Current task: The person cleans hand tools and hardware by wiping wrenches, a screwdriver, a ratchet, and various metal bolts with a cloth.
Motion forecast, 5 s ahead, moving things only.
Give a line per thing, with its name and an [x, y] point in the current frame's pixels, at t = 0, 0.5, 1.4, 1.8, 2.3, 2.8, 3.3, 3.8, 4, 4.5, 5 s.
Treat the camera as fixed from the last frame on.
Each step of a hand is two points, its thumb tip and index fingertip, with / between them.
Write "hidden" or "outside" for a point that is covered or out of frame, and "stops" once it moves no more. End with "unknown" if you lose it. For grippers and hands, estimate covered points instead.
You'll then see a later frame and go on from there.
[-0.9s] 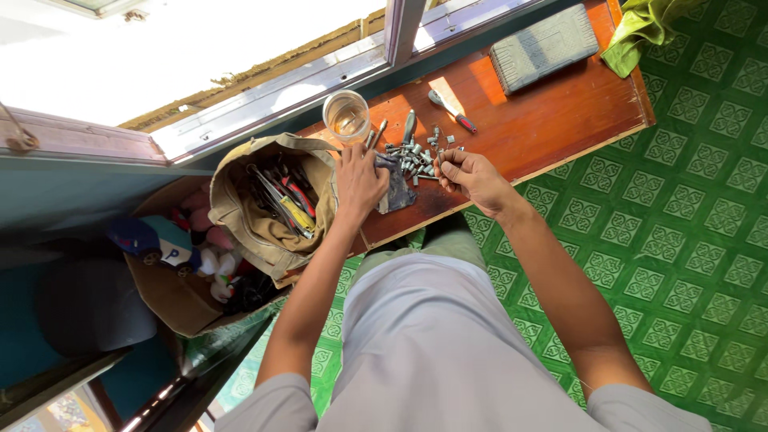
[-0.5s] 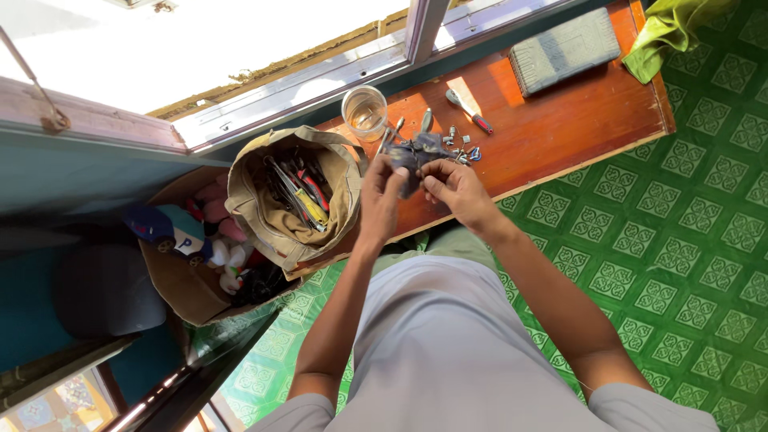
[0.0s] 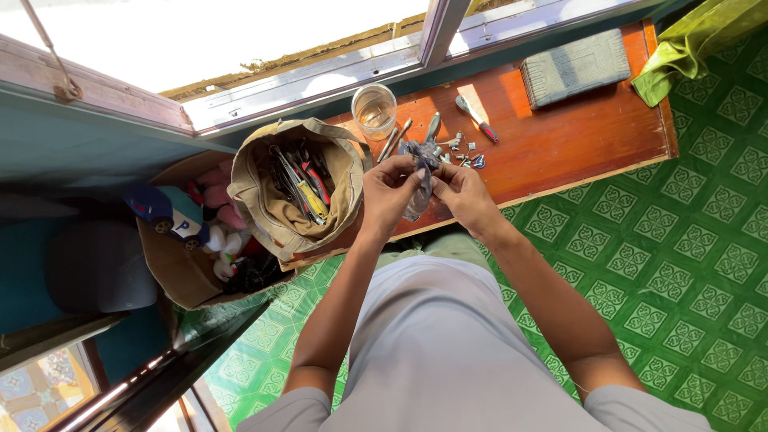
dark patterned cloth: [419, 178] [427, 148] [441, 109] [487, 157] [455, 91] [469, 140] [441, 108] [458, 145] [431, 111] [448, 121] [448, 121]
thin metal drill bit: [430, 173] [442, 165] [482, 137] [481, 134] [480, 130] [477, 133] [472, 133] [467, 134] [472, 127] [473, 118] [479, 112]
left hand: [424, 173]/[421, 162] [426, 152]/[422, 149] [464, 139]/[461, 129] [483, 131]/[480, 125] [471, 119]/[468, 117] [463, 122]/[461, 119] [469, 130]/[468, 126] [448, 123]/[447, 117] [431, 131]/[423, 121] [437, 138]/[439, 137] [458, 137]/[461, 133]
right hand: [427, 178]/[421, 183] [452, 178]/[452, 171] [493, 140]/[485, 136] [487, 143]/[485, 136] [487, 147]/[484, 133] [485, 142]/[483, 139] [485, 131]/[481, 138] [476, 148]/[485, 144] [483, 143]/[489, 139] [480, 137]/[482, 138] [490, 134]/[487, 138]

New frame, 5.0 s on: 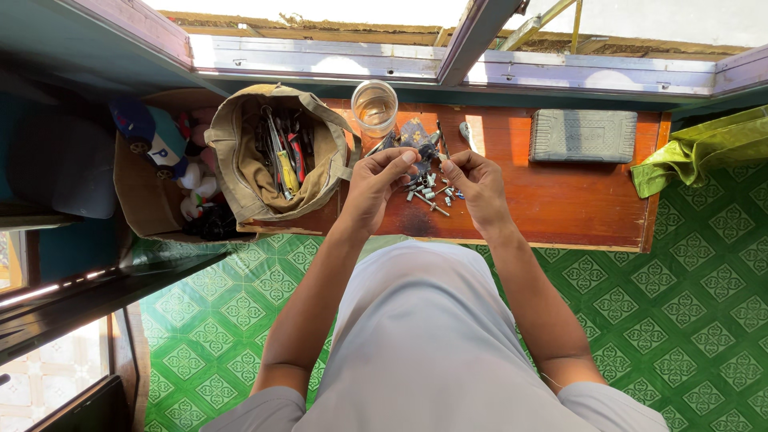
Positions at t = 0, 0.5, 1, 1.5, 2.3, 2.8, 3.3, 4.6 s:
thin metal drill bit: [443, 140] [447, 131] [433, 129] [428, 141] [424, 145] [436, 147] [425, 138] [355, 92]
left hand: [407, 158]/[415, 155] [417, 165]/[428, 157] [423, 170]/[429, 161] [433, 158]/[429, 145] [426, 154]/[426, 144] [403, 154]/[422, 155] [397, 160]/[405, 154] [341, 140]/[353, 136]
right hand: [446, 165]/[444, 168] [446, 159]/[441, 157] [434, 155]/[429, 155] [429, 169]/[426, 165] [423, 179]/[430, 169] [435, 173]/[432, 169] [424, 155]/[417, 145] [358, 84]/[359, 72]

